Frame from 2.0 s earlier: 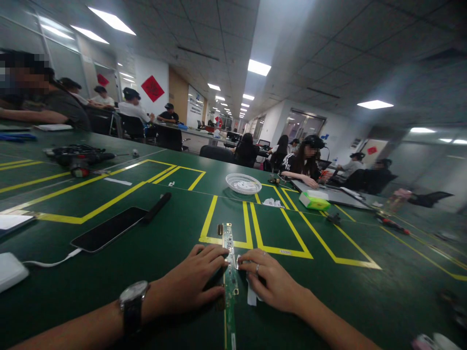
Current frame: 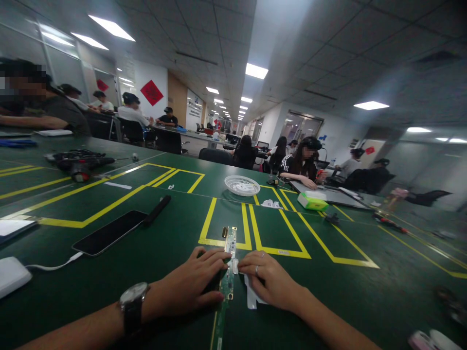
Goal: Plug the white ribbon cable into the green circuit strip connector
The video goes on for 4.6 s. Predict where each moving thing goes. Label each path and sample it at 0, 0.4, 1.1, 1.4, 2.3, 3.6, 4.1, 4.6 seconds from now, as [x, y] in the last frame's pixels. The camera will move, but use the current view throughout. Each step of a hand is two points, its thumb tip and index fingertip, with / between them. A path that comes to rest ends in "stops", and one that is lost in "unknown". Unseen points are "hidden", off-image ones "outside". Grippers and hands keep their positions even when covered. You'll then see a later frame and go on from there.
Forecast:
green circuit strip: [226, 290] [227, 284] [267, 233] [266, 233] [227, 289] [229, 291] stops
white ribbon cable: [254, 297] [259, 299] [296, 262] [299, 266] [268, 313] [258, 307] [258, 304] [260, 301]
left hand: [222, 299]/[233, 271] [223, 278]/[234, 257] [220, 269]/[230, 258] [221, 273]/[232, 259] [220, 286]/[232, 253] [224, 289]/[236, 266] stops
right hand: [253, 276]/[235, 275] [253, 271]/[234, 262] [288, 233]/[285, 233] [285, 233]/[283, 230] [242, 294]/[221, 278] [242, 270]/[238, 274] [246, 277]/[236, 280] [252, 279]/[236, 275]

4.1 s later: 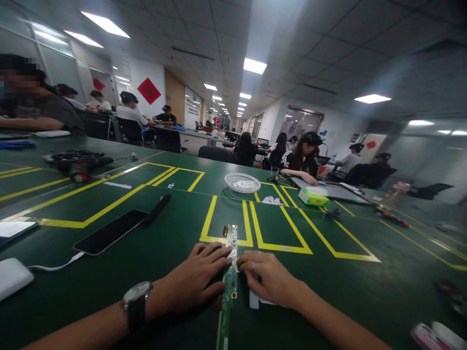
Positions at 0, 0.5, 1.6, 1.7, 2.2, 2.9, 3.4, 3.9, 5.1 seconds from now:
green circuit strip: [229, 289] [229, 289] [231, 284] [231, 282] [239, 254] [256, 233] [250, 265] [235, 280] [235, 280]
white ribbon cable: [260, 299] [262, 296] [265, 297] [265, 295] [280, 265] [293, 264] [284, 265] [265, 290] [261, 289]
left hand: [226, 284]/[238, 262] [225, 285]/[238, 262] [226, 285]/[239, 263] [226, 285]/[239, 264] [213, 245]/[218, 232] [219, 255]/[226, 241] [217, 250]/[224, 239] [223, 284]/[238, 261] [222, 284]/[240, 266]
right hand: [247, 273]/[238, 277] [254, 275]/[238, 271] [257, 274]/[238, 273] [257, 272]/[238, 271] [270, 241]/[258, 233] [278, 233]/[274, 225] [271, 246]/[258, 235] [255, 260]/[243, 252] [253, 261]/[246, 264]

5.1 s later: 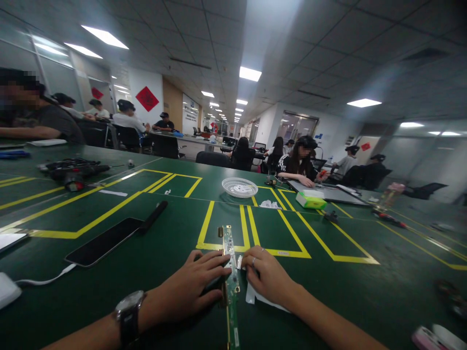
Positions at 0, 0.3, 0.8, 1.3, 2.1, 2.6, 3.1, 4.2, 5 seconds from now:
green circuit strip: [232, 288] [231, 288] [228, 290] [229, 291] [244, 253] [256, 236] [237, 283] [230, 292] [229, 291]
white ribbon cable: [259, 297] [260, 298] [261, 301] [263, 304] [278, 268] [293, 266] [274, 298] [260, 305] [261, 306]
left hand: [218, 292]/[236, 273] [219, 291]/[237, 272] [218, 297]/[237, 279] [218, 304]/[238, 283] [211, 279]/[230, 263] [213, 282]/[230, 264] [214, 276]/[228, 262] [216, 287]/[232, 278] [215, 289]/[232, 280]
right hand: [250, 267]/[243, 270] [249, 270]/[240, 271] [250, 276]/[237, 278] [252, 281]/[238, 282] [270, 245]/[260, 240] [280, 238]/[274, 229] [260, 273]/[238, 265] [245, 275]/[238, 278] [245, 276]/[238, 280]

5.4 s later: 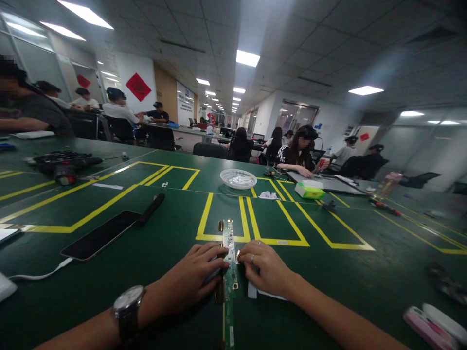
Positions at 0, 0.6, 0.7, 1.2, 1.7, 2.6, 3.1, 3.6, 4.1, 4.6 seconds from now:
green circuit strip: [230, 280] [230, 281] [230, 281] [228, 283] [227, 284] [228, 282] [234, 257] [256, 225] [228, 278] [225, 284]
white ribbon cable: [261, 292] [261, 292] [261, 292] [261, 292] [263, 295] [263, 290] [272, 263] [288, 252] [263, 297] [259, 300]
left hand: [216, 277]/[231, 268] [217, 276]/[232, 267] [218, 276]/[232, 268] [218, 275]/[234, 270] [218, 278]/[235, 271] [218, 279]/[236, 269] [212, 260]/[225, 243] [214, 265]/[230, 247] [216, 267]/[230, 249] [216, 274]/[228, 263]
right hand: [246, 265]/[239, 268] [247, 264]/[239, 267] [247, 264]/[239, 267] [247, 265]/[240, 268] [250, 270]/[242, 275] [250, 261]/[244, 266] [264, 242]/[251, 239] [278, 229]/[273, 221] [248, 271]/[229, 265] [244, 271]/[238, 273]

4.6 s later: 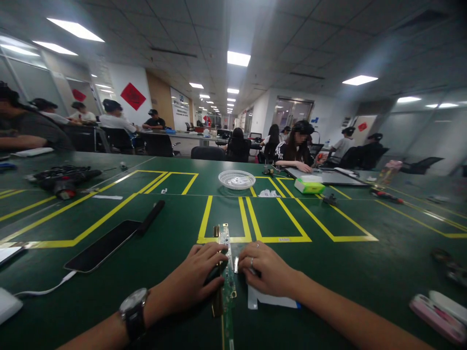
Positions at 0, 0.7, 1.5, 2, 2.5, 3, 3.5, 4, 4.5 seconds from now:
green circuit strip: [228, 286] [229, 286] [228, 286] [227, 287] [228, 287] [227, 288] [227, 288] [228, 287] [234, 263]
white ribbon cable: [263, 298] [263, 298] [263, 299] [263, 299] [263, 300] [263, 300] [263, 300] [264, 299] [272, 269]
left hand: [219, 277]/[230, 264] [223, 280]/[229, 266] [221, 282]/[230, 268] [223, 280]/[230, 268] [224, 280]/[231, 268] [221, 281]/[233, 268] [223, 283]/[236, 269] [223, 284]/[235, 265] [210, 242]/[213, 225]
right hand: [246, 271]/[240, 274] [247, 270]/[240, 272] [246, 271]/[239, 273] [246, 271]/[239, 274] [248, 272]/[239, 274] [245, 274]/[236, 277] [248, 275]/[236, 280] [249, 272]/[237, 277] [259, 246]/[246, 242]

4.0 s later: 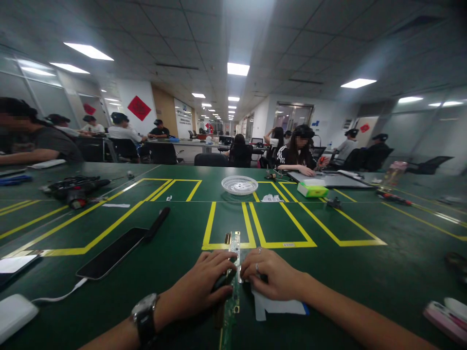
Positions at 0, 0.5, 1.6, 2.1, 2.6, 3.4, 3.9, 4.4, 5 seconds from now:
green circuit strip: [233, 294] [238, 269] [237, 286] [238, 287] [238, 288] [235, 292] [236, 294] [237, 290] [248, 249]
white ribbon cable: [269, 305] [277, 274] [273, 296] [272, 294] [269, 296] [271, 300] [273, 304] [274, 302] [290, 263]
left hand: [228, 290]/[240, 270] [215, 248]/[217, 230] [227, 282]/[237, 254] [228, 287]/[239, 266] [230, 285]/[243, 268] [225, 286]/[244, 270] [225, 292]/[246, 276] [225, 271]/[237, 260] [221, 262]/[229, 256]
right hand: [253, 277]/[242, 283] [263, 251]/[250, 247] [257, 273]/[236, 270] [257, 267]/[251, 270] [253, 265]/[247, 268] [256, 273]/[245, 276] [256, 277]/[246, 280] [255, 274]/[234, 275] [271, 240]/[263, 229]

